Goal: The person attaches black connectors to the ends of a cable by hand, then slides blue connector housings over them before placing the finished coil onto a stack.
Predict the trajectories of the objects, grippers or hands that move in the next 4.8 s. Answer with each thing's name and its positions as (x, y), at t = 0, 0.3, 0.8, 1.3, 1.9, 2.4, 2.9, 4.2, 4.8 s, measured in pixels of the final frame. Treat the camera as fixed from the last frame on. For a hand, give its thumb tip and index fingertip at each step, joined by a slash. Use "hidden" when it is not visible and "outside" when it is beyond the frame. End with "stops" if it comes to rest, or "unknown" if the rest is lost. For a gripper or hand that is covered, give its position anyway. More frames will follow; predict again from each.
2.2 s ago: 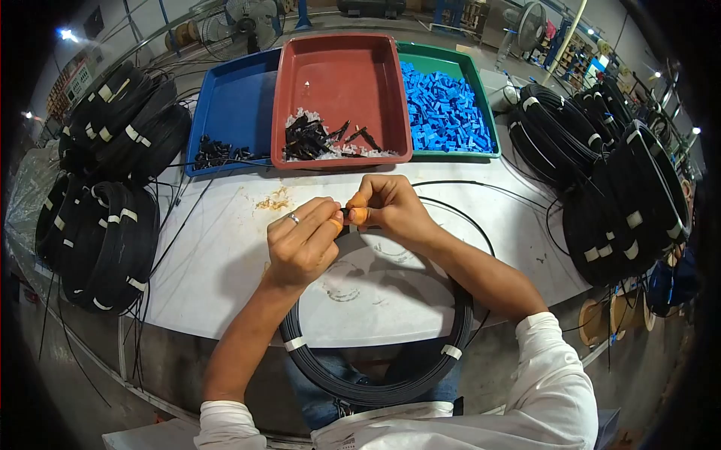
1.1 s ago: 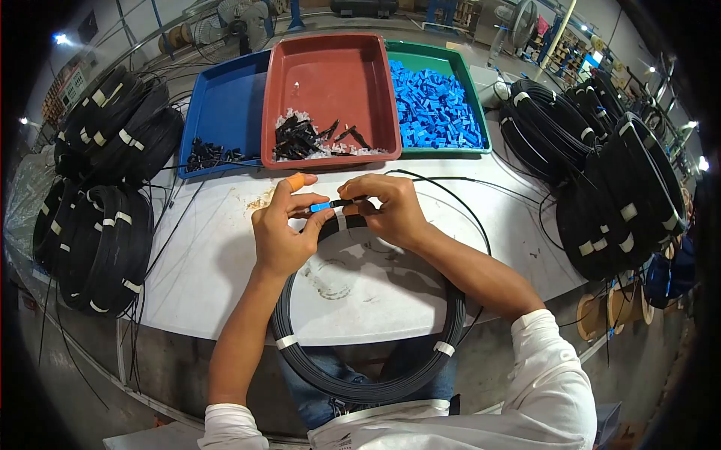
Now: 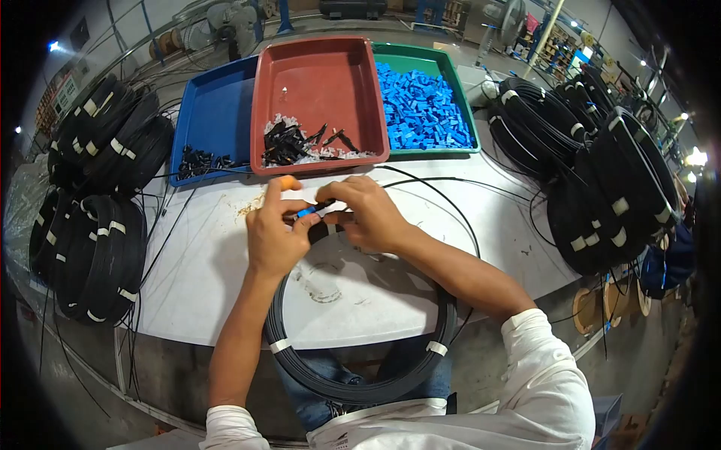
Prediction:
black cable coil with white tape: (360, 310) (362, 310) (362, 323) (279, 380) (219, 392) outside outside (320, 307) (324, 301)
left hand: (313, 217)/(297, 186) (263, 270)/(234, 236) (279, 378)/(265, 353) outside/(160, 437) unknown
right hand: (329, 220)/(322, 200) (350, 279)/(336, 233) (394, 302)/(398, 253) (439, 281)/(434, 247) (535, 243)/(486, 168) (485, 166)/(436, 107) (530, 203)/(539, 188) (482, 143)/(485, 143) (407, 127)/(406, 124)

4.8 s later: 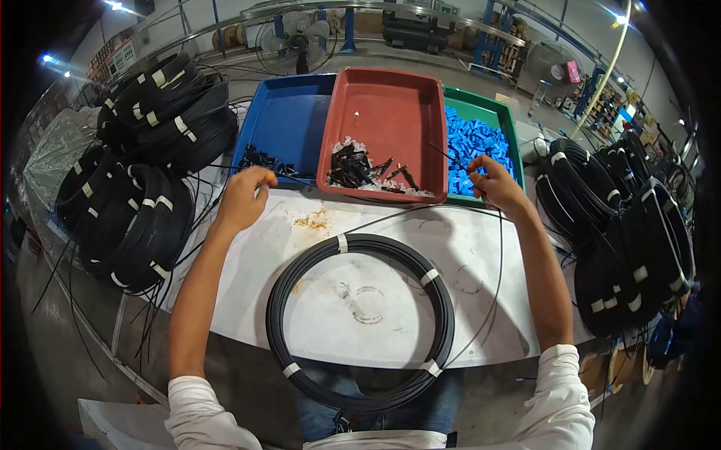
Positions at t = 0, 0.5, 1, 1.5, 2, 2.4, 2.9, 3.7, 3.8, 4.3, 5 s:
black cable coil with white tape: (360, 322) (359, 319) (362, 319) (363, 321) (368, 322) (361, 322) (362, 321) (370, 322) stops
small black connector boot: hidden hidden hidden hidden hidden hidden hidden (407, 200) (411, 206) (411, 212) (412, 218)
left hand: (266, 187)/(272, 180) (271, 160)/(273, 150) (271, 160)/(272, 156) (358, 150)/(362, 145) (393, 202)/(393, 190) (290, 154)/(292, 145) (291, 167)/(298, 160) (399, 200)/(404, 188) (402, 206)/(408, 197) (405, 210)/(409, 205) (409, 220)/(409, 212)
right hand: (469, 175)/(467, 172) (443, 178)/(449, 173) (443, 198)/(445, 194) (461, 198)/(459, 193) (440, 222)/(447, 218) (428, 236)/(431, 231) (428, 236)/(429, 230) (436, 229)/(438, 224) (437, 228)/(438, 222) (441, 224)/(437, 216) (442, 229)/(440, 223)

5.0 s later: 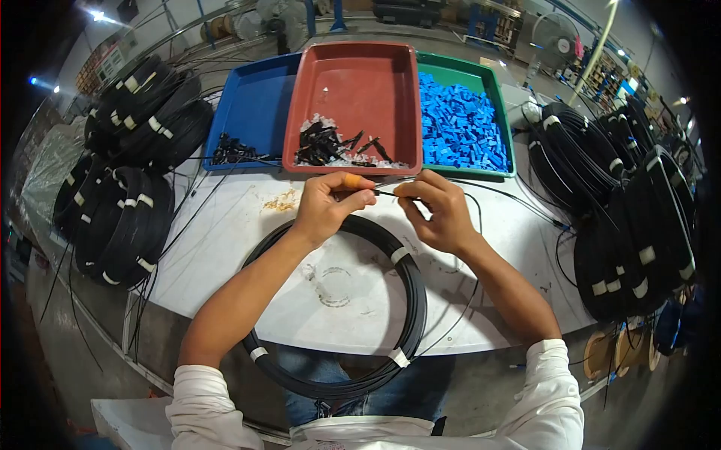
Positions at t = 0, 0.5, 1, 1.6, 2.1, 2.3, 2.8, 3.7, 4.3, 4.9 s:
small black connector boot: (373, 192) (414, 211) (416, 213) (413, 216) (411, 217) (414, 215) (431, 194) (424, 206) (418, 214) (420, 218)
small black connector cap: hidden hidden hidden hidden hidden hidden (366, 185) (376, 199) (386, 211) (389, 218)
left hand: (369, 195)/(371, 186) (224, 139)/(233, 128) (255, 152)/(269, 154) (273, 154)/(277, 147) (258, 146)/(261, 142) (259, 137)/(259, 134) (358, 187)/(363, 179) (375, 208)/(372, 174) (379, 218)/(381, 190) (384, 222)/(389, 195)
right hand: (407, 203)/(403, 196) (400, 215)/(395, 206) (398, 216)/(394, 208) (397, 220)/(395, 212) (399, 221)/(396, 212) (399, 219)/(397, 211) (412, 197)/(412, 191) (406, 207)/(401, 198) (407, 215)/(396, 203) (396, 223)/(395, 213)

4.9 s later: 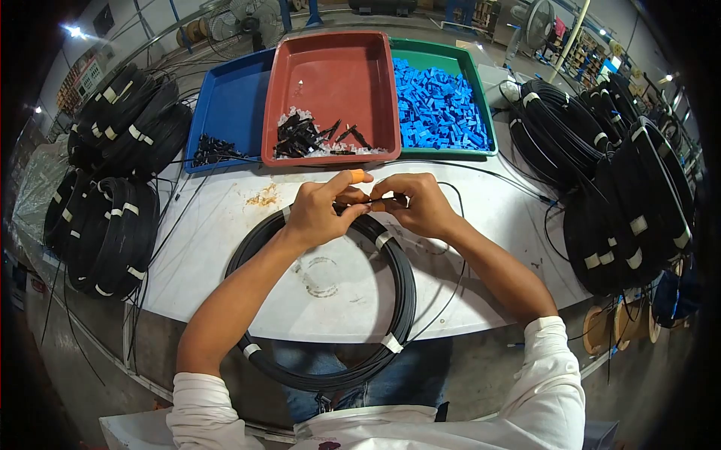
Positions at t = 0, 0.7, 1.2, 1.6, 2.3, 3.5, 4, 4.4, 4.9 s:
small black connector cap: (370, 202) hidden hidden hidden (397, 186) hidden hidden (359, 183) hidden
black connector body: hidden hidden hidden (317, 125) (315, 120) (324, 192) (339, 192) (318, 187) (335, 200)
left hand: (365, 207)/(368, 180) (295, 147)/(309, 138) (322, 137)/(319, 131) (299, 131)/(311, 121) (318, 117)/(316, 113) (320, 205)/(316, 190) (336, 210)/(330, 187) (312, 189)/(303, 179) (331, 208)/(329, 191)
right hand: (378, 208)/(375, 198) (385, 201)/(379, 194) (386, 199)/(378, 193) (383, 204)/(376, 197) (388, 193)/(385, 186) (344, 192)/(345, 178) (344, 191)/(347, 184) (338, 209)/(342, 186) (342, 208)/(339, 194)

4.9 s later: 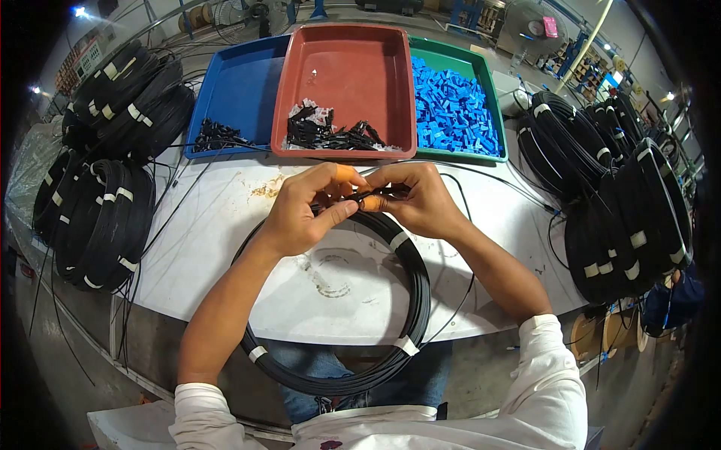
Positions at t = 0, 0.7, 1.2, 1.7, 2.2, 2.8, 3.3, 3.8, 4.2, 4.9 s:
small black connector cap: hidden hidden hidden hidden hidden hidden hidden hidden (399, 199) (374, 204)
black connector body: (357, 197) (352, 210) (337, 188) (349, 199) (351, 197) (360, 200) (350, 196) (348, 199) (342, 196) (352, 202)
left hand: (354, 205)/(352, 187) (354, 222)/(353, 197) (336, 195)/(320, 173) (337, 202)/(335, 192) (333, 199)/(334, 195) (346, 208)/(347, 202) (350, 204)/(347, 192) (353, 209)/(353, 195) (348, 206)/(347, 193) (357, 210)/(356, 199)
right hand: (365, 206)/(361, 190) (359, 213)/(353, 202) (391, 188)/(390, 182) (378, 202)/(375, 196) (377, 203)/(373, 197) (378, 204)/(376, 200) (379, 205)/(371, 193) (377, 209)/(370, 194) (395, 208)/(384, 187) (386, 207)/(384, 199)

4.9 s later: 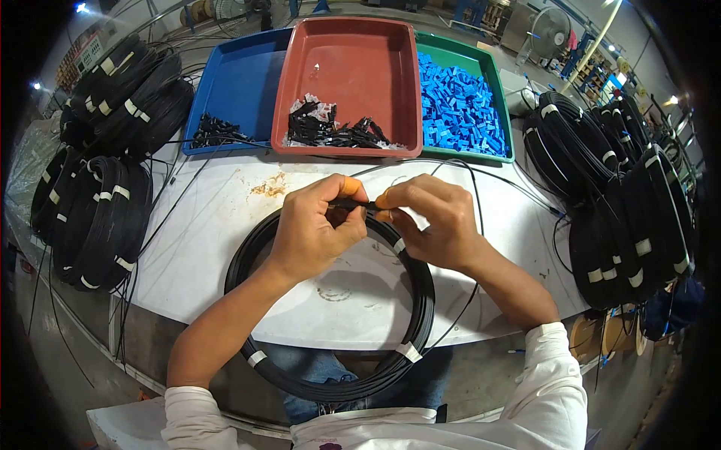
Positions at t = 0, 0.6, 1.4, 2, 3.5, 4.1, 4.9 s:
black connector body: (356, 205) (358, 218) (362, 207) (360, 208) (364, 223) (366, 228) (367, 209)
left hand: (361, 213)/(360, 201) (352, 224)/(353, 190) (349, 224)/(336, 232) (342, 209)/(349, 175) (349, 224)/(354, 194) (352, 222)/(357, 194) (354, 211)/(357, 184)
right hand: (392, 210)/(390, 203) (394, 225)/(384, 219) (401, 205)/(398, 205) (396, 219)/(387, 211) (382, 234)/(379, 225) (395, 234)/(377, 222) (392, 220)/(386, 207)

